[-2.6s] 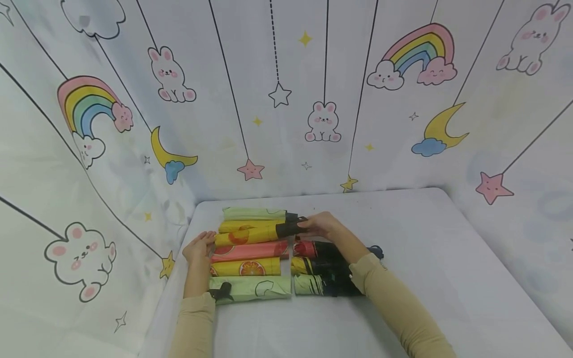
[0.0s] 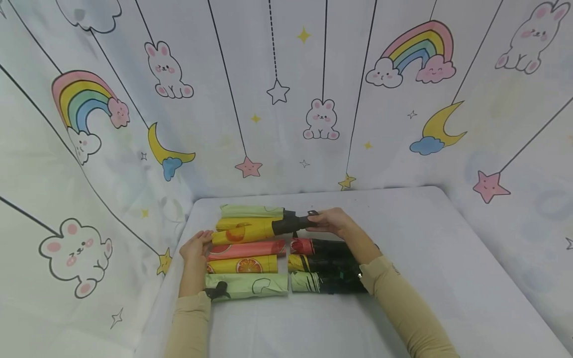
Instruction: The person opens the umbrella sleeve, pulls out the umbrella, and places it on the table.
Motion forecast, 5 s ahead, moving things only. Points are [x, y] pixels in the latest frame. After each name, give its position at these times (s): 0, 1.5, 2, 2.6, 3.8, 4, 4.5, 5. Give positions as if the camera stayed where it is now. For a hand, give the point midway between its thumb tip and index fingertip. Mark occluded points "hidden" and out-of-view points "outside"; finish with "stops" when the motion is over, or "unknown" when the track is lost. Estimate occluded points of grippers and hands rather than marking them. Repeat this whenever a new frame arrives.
black folded umbrella with yellow tip: [289, 225] [291, 225] [293, 224] [297, 223] [304, 222] [305, 221] [310, 222] [318, 223]
right hand: [312, 218] [322, 217] [326, 217] [331, 217] [340, 216] [342, 215] [347, 217] [355, 217]

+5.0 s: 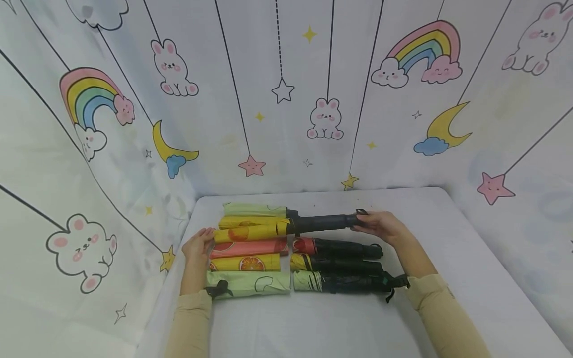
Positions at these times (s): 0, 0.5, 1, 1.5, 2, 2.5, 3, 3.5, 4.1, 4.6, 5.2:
black folded umbrella with yellow tip: [321, 223] [328, 224] [329, 227] [332, 233] [335, 235] [335, 236] [336, 237] [329, 237] stops
left hand: [210, 231] [210, 230] [209, 229] [208, 229] [208, 230] [208, 230] [210, 229] [212, 229] [210, 223] [211, 217] [216, 213]
right hand: [358, 217] [366, 220] [369, 227] [368, 235] [368, 236] [368, 237] [373, 236] [367, 224] [352, 217] [338, 215] [321, 215]

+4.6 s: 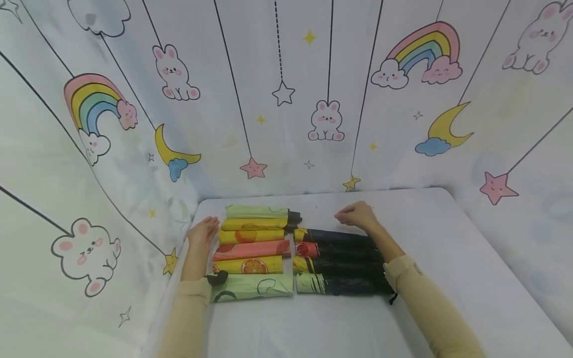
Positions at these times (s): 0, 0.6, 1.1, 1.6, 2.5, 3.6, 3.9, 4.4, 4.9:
black folded umbrella with yellow striped tip: [294, 224] [294, 224] [294, 224] [293, 222] [292, 222] [287, 218] stops
right hand: [340, 216] [322, 217] [313, 218] [301, 223] [297, 226] [291, 217] [288, 209] stops

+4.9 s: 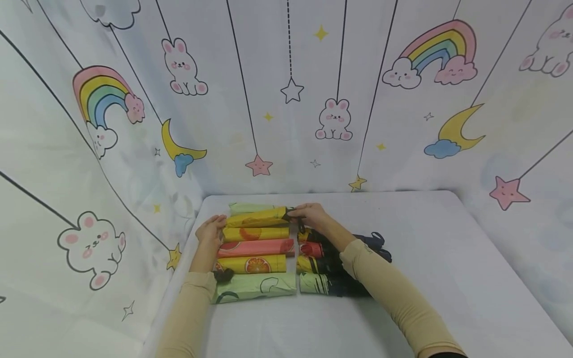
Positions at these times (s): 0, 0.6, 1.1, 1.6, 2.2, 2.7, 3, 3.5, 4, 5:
black folded umbrella with yellow striped tip: [290, 213] [290, 212] [291, 212] [292, 212] [295, 212] [297, 211] [299, 211] [302, 210] [303, 210] [310, 210]
right hand: [292, 212] [291, 211] [295, 208] [298, 208] [304, 206] [309, 205] [313, 205] [318, 204] [322, 204] [331, 205]

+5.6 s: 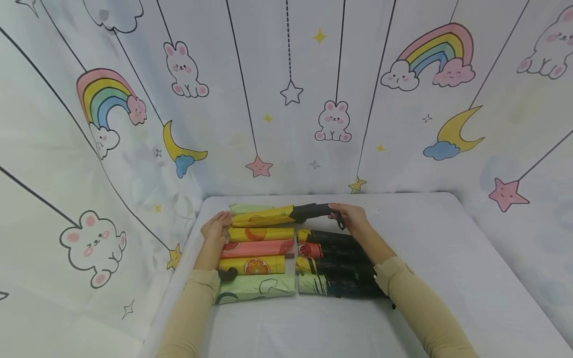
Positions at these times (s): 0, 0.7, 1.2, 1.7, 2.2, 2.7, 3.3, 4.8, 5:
black folded umbrella with yellow striped tip: [311, 211] [311, 211] [312, 211] [314, 210] [316, 211] [319, 210] [323, 211] [331, 212] [333, 214]
right hand: [333, 205] [333, 206] [336, 204] [340, 204] [344, 204] [351, 204] [357, 205] [371, 206] [372, 208]

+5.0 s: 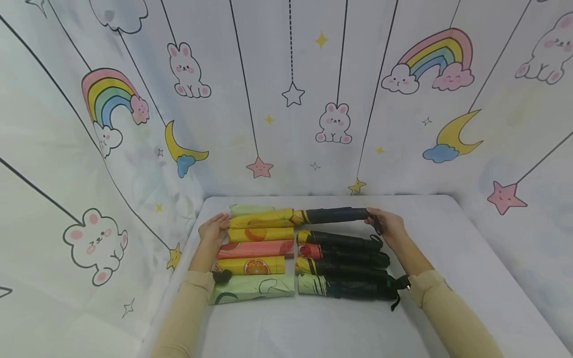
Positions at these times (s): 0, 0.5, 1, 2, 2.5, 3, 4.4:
black folded umbrella with yellow striped tip: [333, 215] [334, 219] [335, 223] [333, 227] stops
left hand: [225, 217] [225, 218] [225, 218] [223, 215] [224, 208] [223, 205] [227, 198]
right hand: [372, 209] [375, 212] [376, 219] [372, 220] [357, 210] [344, 210] [314, 214]

